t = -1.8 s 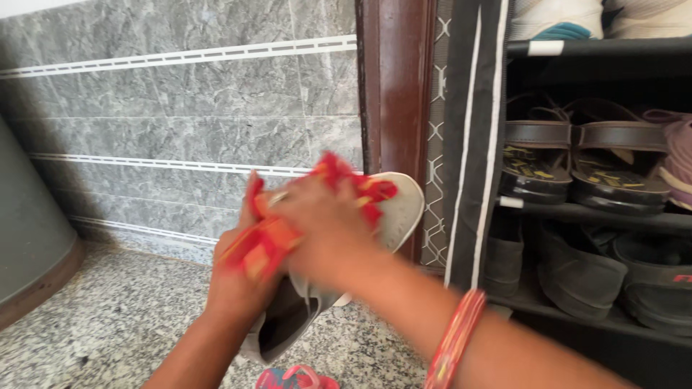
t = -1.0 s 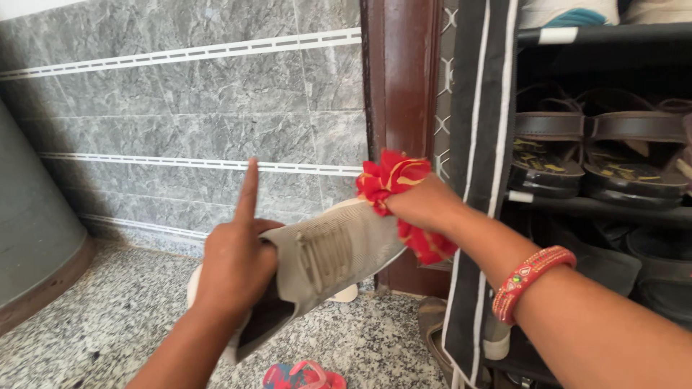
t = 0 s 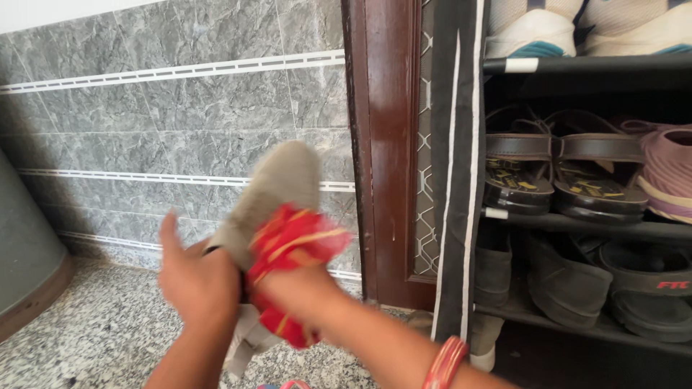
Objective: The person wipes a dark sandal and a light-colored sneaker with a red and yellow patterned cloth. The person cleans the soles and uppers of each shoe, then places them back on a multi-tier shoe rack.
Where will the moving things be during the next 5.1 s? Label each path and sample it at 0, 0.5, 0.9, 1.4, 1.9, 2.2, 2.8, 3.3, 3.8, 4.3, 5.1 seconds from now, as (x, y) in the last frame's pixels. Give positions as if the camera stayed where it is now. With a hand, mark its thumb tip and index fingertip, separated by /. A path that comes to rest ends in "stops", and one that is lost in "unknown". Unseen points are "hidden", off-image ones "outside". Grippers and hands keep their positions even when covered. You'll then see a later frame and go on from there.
light grey sneaker: (257, 232) (323, 249) (290, 260) (286, 244) (326, 251) (351, 257) (363, 277) (317, 262) (288, 232) (284, 228) (306, 200)
red and yellow patterned cloth: (292, 254) (333, 216) (315, 212) (366, 200) (363, 175) (407, 133) (404, 114) (315, 228) (369, 181) (374, 218) (430, 179)
left hand: (214, 254)/(172, 213) (258, 216)/(273, 213) (242, 211)/(304, 219) (237, 205)/(295, 214) (292, 202)/(352, 217) (309, 203)/(367, 224) (331, 211)/(389, 240) (269, 212)/(319, 218) (251, 206)/(290, 206) (309, 226)/(326, 212) (258, 221)/(314, 219)
right hand: (261, 272)/(261, 246) (312, 229)/(320, 190) (292, 226)/(308, 182) (351, 203)/(347, 179) (341, 163)/(339, 161) (365, 146)/(352, 162) (392, 125)/(385, 138) (329, 284)/(297, 250) (343, 248)/(313, 173) (319, 259)/(323, 224) (418, 172)/(396, 167)

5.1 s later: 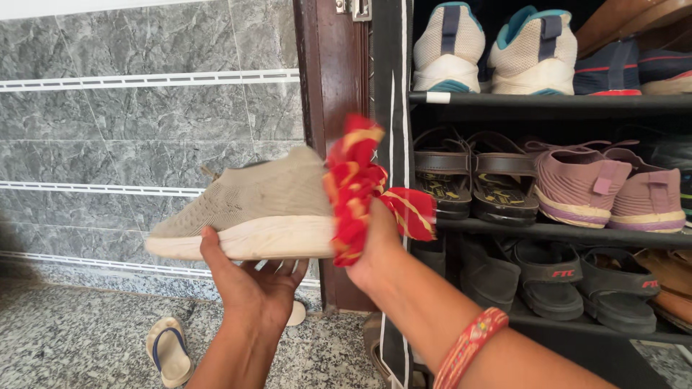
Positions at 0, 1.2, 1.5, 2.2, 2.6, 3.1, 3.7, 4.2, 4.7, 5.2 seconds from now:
light grey sneaker: (254, 211) (230, 211) (236, 224) (251, 250) (278, 269) (270, 281) (320, 306) (321, 303) (332, 277) (330, 298)
red and yellow patterned cloth: (365, 192) (290, 205) (295, 229) (304, 209) (352, 199) (277, 213) (343, 178) (295, 227) (376, 186) (291, 249)
left hand: (206, 230)/(262, 228) (213, 219)/(245, 205) (228, 244)/(250, 234) (199, 209)/(250, 195) (245, 215)/(292, 215) (246, 211)/(272, 206) (309, 243)/(320, 221) (299, 221)/(311, 204) (306, 226)/(320, 210) (295, 227)/(313, 222)
right hand: (355, 186)/(336, 181) (290, 231)/(280, 241) (290, 256)/(286, 271) (309, 217)/(286, 223) (332, 201)/(315, 198) (280, 246)/(267, 245) (328, 201)/(325, 197) (275, 273)/(276, 211) (363, 199)/(352, 202) (294, 223)/(288, 187)

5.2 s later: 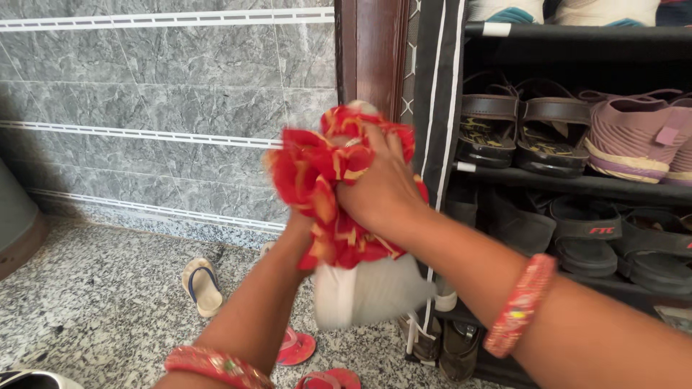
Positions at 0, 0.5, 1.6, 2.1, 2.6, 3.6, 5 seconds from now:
light grey sneaker: (362, 243) (372, 203) (375, 219) (313, 209) (387, 195) (285, 200) (376, 244)
red and yellow patterned cloth: (330, 186) (434, 121) (354, 165) (312, 193) (437, 116) (345, 213) hidden
left hand: (331, 169)/(348, 167) (338, 151)/(365, 150) (347, 168)/(342, 154) (330, 165)/(327, 143) (340, 148)/(368, 149) (254, 157)/(290, 163) (336, 153)/(365, 172)
right hand: (333, 160)/(330, 121) (393, 140)/(382, 142) (361, 180)/(374, 144) (320, 240)/(334, 179) (417, 140)/(410, 141) (334, 205)/(318, 200) (355, 243)/(340, 234)

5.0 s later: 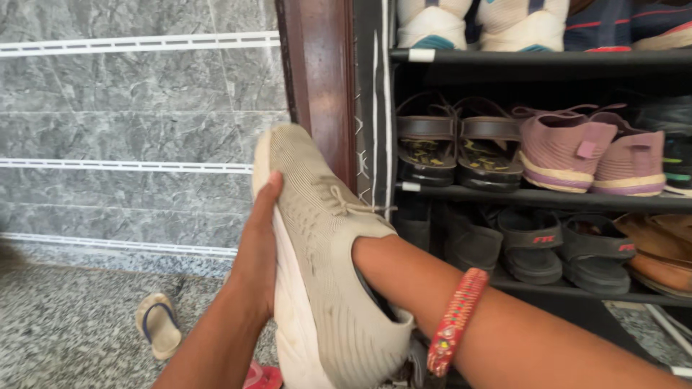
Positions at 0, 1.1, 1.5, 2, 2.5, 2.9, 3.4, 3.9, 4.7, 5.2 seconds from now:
light grey sneaker: (322, 259) (304, 164) (295, 177) (234, 191) (254, 150) (241, 178) (271, 206) (260, 229) (228, 221) (303, 257)
red and yellow patterned cloth: hidden (316, 208) (319, 206) (359, 272) (290, 209) (313, 232) (318, 165) (324, 128) (232, 221) (303, 144)
left hand: (272, 172)/(310, 187) (243, 177)/(277, 185) (237, 185)/(253, 200) (199, 197)/(203, 195) (202, 173)/(229, 178) (202, 186)/(220, 194) (210, 179)/(265, 197) (227, 194)/(209, 195) (199, 166)/(228, 169) (283, 186)/(296, 183)
right hand: (306, 259)/(292, 250) (286, 226)/(267, 213) (308, 267)/(294, 247) (357, 268)/(335, 267) (288, 186)/(276, 181) (309, 209)/(314, 204) (299, 142)/(294, 138) (290, 152)/(269, 119) (243, 250)/(245, 232) (306, 198)/(302, 186)

